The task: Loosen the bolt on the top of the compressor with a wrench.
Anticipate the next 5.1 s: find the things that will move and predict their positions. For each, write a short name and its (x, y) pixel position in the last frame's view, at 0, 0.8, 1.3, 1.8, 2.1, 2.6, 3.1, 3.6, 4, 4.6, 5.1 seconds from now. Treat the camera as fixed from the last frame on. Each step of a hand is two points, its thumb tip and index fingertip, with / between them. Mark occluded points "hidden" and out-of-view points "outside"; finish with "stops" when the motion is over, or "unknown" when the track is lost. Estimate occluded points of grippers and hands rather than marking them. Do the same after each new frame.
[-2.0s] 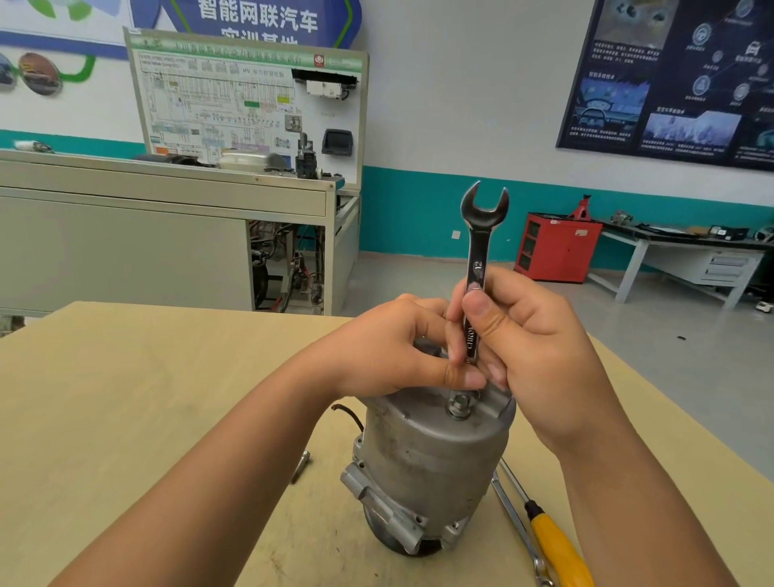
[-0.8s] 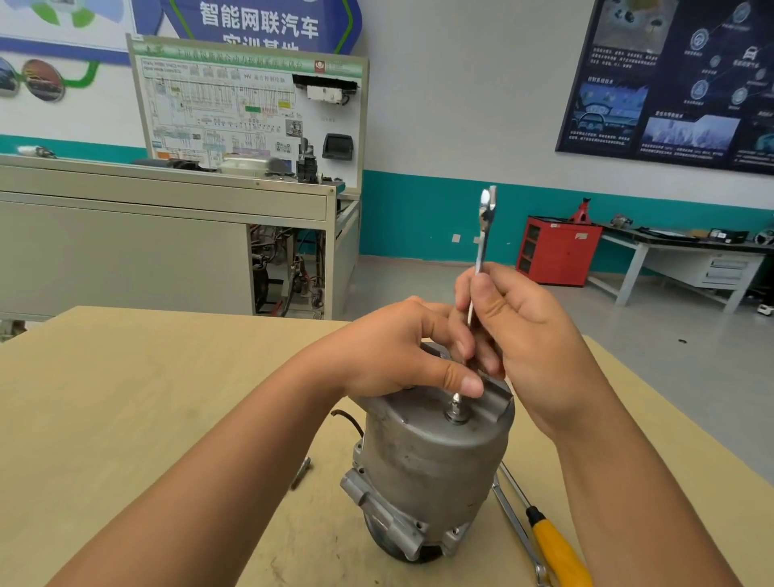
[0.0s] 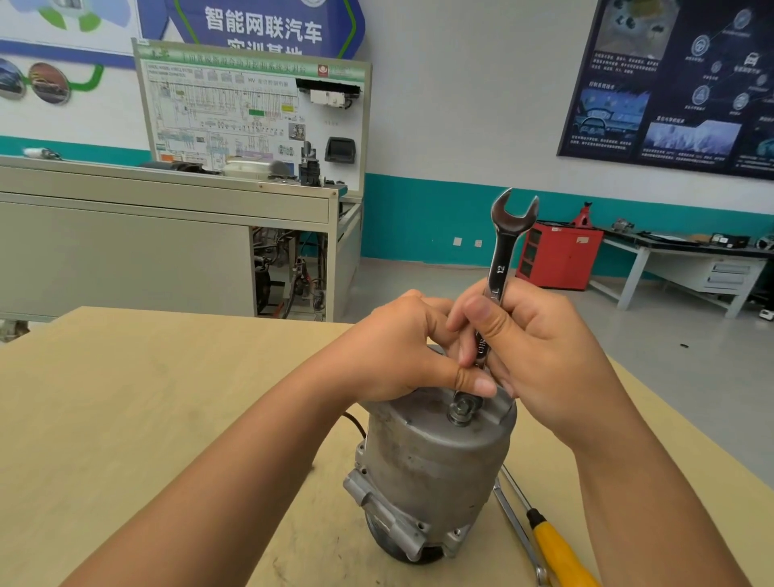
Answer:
silver open-end wrench: (492, 305) (482, 302) (474, 305) (526, 322) (505, 312) (470, 304) (476, 310) (532, 320) (509, 322) (470, 310) (435, 309)
left hand: (497, 391)/(471, 386) (482, 385)/(452, 381) (478, 394)/(451, 386) (494, 400)/(487, 385) (496, 390)/(469, 382) (467, 390)/(471, 388) (475, 396)/(441, 383) (478, 393)/(486, 376) (484, 391)/(466, 387) (472, 397)/(485, 393) (466, 403)/(483, 379)
right hand: (469, 290)/(448, 325) (449, 279)/(445, 319) (452, 290)/(437, 329) (505, 307)/(472, 333) (494, 293)/(476, 311) (449, 287)/(445, 329) (469, 322)/(442, 336) (532, 322)/(480, 358) (495, 329)/(483, 311) (448, 320)/(449, 318) (425, 317)/(422, 321)

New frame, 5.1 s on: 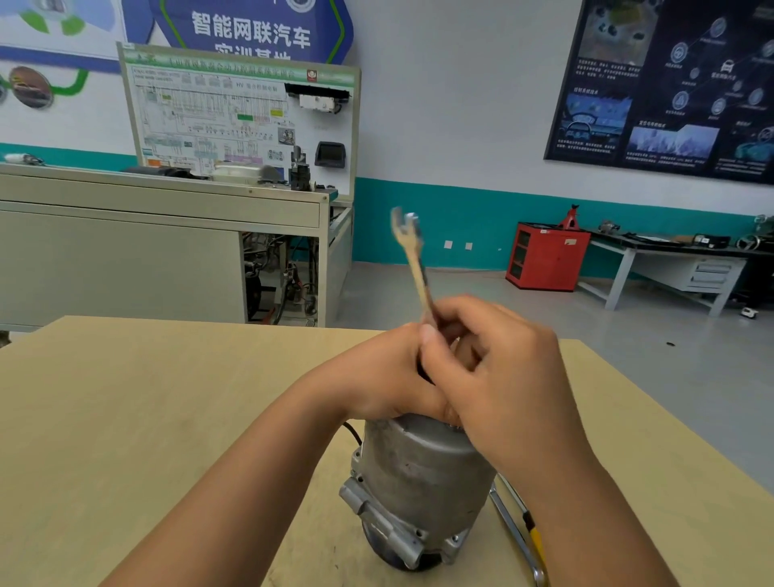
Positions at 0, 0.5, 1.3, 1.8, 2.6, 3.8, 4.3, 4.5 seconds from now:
silver open-end wrench: (429, 315) (529, 334) (458, 311) (476, 314) (478, 314) (543, 331) (481, 310) (458, 311)
left hand: (461, 407)/(478, 383) (469, 391)/(487, 385) (466, 378)/(460, 379) (466, 393)/(457, 387) (473, 383)/(489, 389) (475, 407)/(456, 397) (464, 395)/(460, 400) (472, 399)/(448, 397)
right hand: (420, 323)/(417, 326) (501, 343)/(480, 375) (446, 299)/(431, 302) (465, 306)/(437, 339) (461, 295)/(446, 320) (556, 333)/(491, 339) (479, 304)/(444, 328) (453, 329)/(431, 330)

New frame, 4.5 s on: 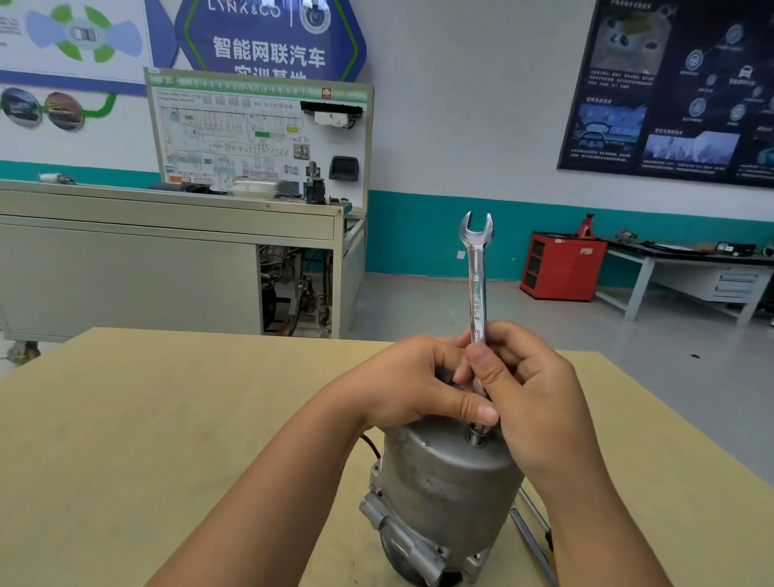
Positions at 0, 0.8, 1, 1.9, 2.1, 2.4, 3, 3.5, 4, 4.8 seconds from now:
silver open-end wrench: (478, 327) (554, 335) (553, 336) (519, 335) (508, 331) (504, 329) (516, 316) (528, 317) (467, 329) (442, 331)
gray metal compressor: (444, 490) (444, 490) (444, 490) (444, 490) (444, 490) (444, 490) (449, 479) (440, 479) (423, 480) (423, 480)
steel flange bolt: (478, 436) (482, 433) (474, 405) (279, 507) (286, 504) stops
steel flange bolt: hidden hidden (422, 414) (422, 414) (422, 414) (422, 414) (422, 414) (422, 414) (422, 414) (405, 423)
left hand: (493, 415)/(468, 412) (484, 424)/(490, 419) (471, 385)/(481, 380) (286, 467)/(289, 479) (280, 464)/(284, 479) (295, 434)/(298, 421) (442, 484)/(469, 357) (473, 486)/(420, 378) (415, 355)/(429, 361) (419, 388)/(427, 393)
right hand: (473, 345)/(451, 346) (538, 334)/(522, 344) (538, 335)/(524, 345) (510, 331)/(492, 352) (499, 321)/(483, 342) (487, 319)/(483, 331) (495, 308)/(479, 320) (520, 311)/(497, 292) (447, 333)/(432, 337) (438, 330)/(416, 337)

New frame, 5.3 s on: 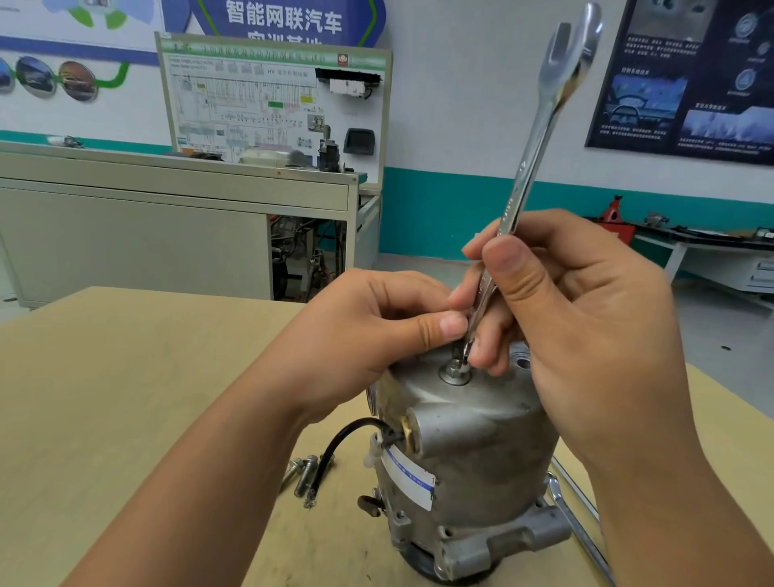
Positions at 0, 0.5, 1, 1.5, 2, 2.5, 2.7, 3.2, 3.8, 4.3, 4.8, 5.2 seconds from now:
silver open-end wrench: (508, 224) (501, 225) (520, 231) (495, 234) (445, 235) (487, 231) (514, 232) (505, 231) (460, 233) (476, 224) (515, 226) (504, 234)
left hand: (469, 329)/(478, 343) (467, 335)/(466, 359) (454, 335)/(484, 344) (470, 334)/(487, 345) (477, 346)/(467, 339) (476, 359)/(450, 340) (499, 367)/(465, 331) (492, 326)/(486, 331) (484, 322)/(475, 313) (475, 356)/(447, 361) (490, 343)/(472, 349) (478, 335)/(495, 337)
right hand: (496, 233)/(468, 246) (478, 250)/(453, 277) (510, 232)/(462, 286) (487, 239)/(463, 250) (438, 277)/(425, 241) (468, 283)/(437, 286) (476, 275)/(439, 290) (478, 255)/(457, 267) (455, 267)/(427, 226) (463, 281)/(436, 300) (477, 253)/(440, 262) (482, 256)/(447, 258)

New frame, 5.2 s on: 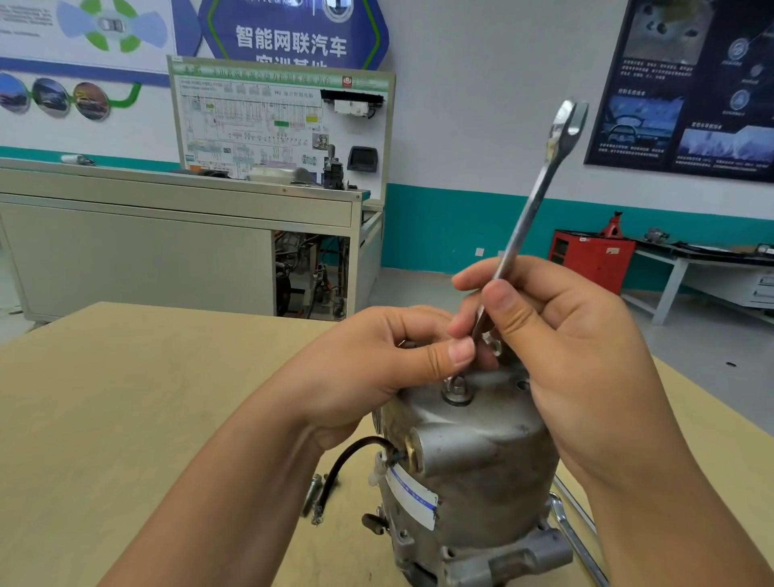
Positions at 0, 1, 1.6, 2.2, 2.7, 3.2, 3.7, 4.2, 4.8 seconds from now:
silver open-end wrench: (505, 264) (471, 253) (458, 257) (469, 254) (483, 253) (504, 258) (492, 259) (451, 255) (475, 254)
left hand: (481, 359)/(498, 361) (468, 345)/(506, 363) (459, 362)/(490, 369) (462, 360)/(488, 372) (481, 377)/(469, 361) (465, 353)/(484, 345) (485, 349)/(482, 364) (474, 364)/(480, 350) (475, 366)/(481, 354)
right hand: (484, 285)/(451, 287) (464, 281)/(433, 261) (451, 294)/(423, 300) (456, 294)/(434, 306) (479, 283)/(428, 297) (492, 260)/(463, 270) (464, 280)/(440, 269) (447, 303)/(423, 284) (469, 286)/(431, 289)

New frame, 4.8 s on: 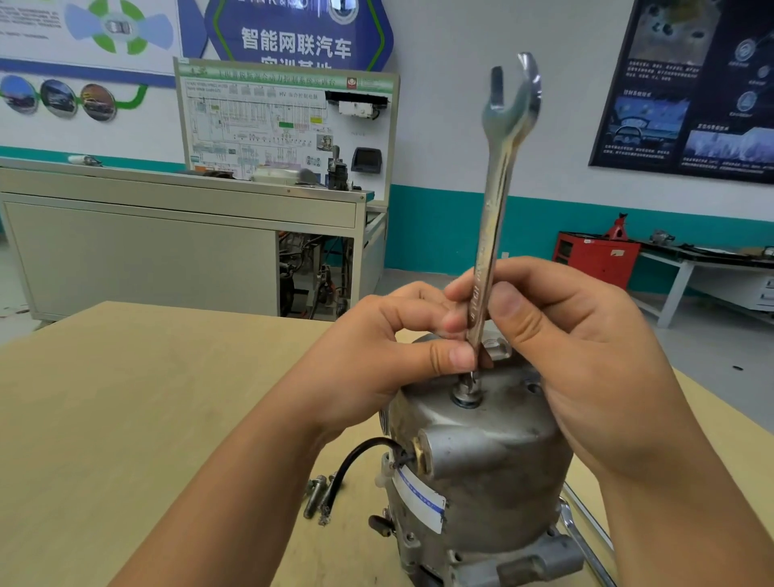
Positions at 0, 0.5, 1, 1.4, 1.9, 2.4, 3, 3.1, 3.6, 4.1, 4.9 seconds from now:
silver open-end wrench: (486, 254) (522, 257) (484, 257) (468, 257) (492, 256) (515, 257) (456, 255) (458, 255) (495, 254) (520, 256) (470, 253)
left hand: (486, 367)/(491, 355) (488, 348)/(513, 356) (492, 355)/(473, 343) (492, 345)/(469, 341) (487, 378)/(463, 377) (485, 352)/(487, 357) (490, 365)/(472, 360) (479, 363)/(461, 367) (486, 382)/(454, 378) (488, 347)/(504, 347) (471, 346)/(474, 327)
right hand: (481, 286)/(443, 289) (494, 284)/(470, 266) (476, 296)/(440, 277) (459, 291)/(429, 249) (479, 298)/(455, 321) (497, 271)/(469, 276) (460, 294)/(432, 295) (455, 295)/(429, 303) (483, 281)/(441, 322) (500, 292)/(466, 294) (464, 285)/(429, 280)

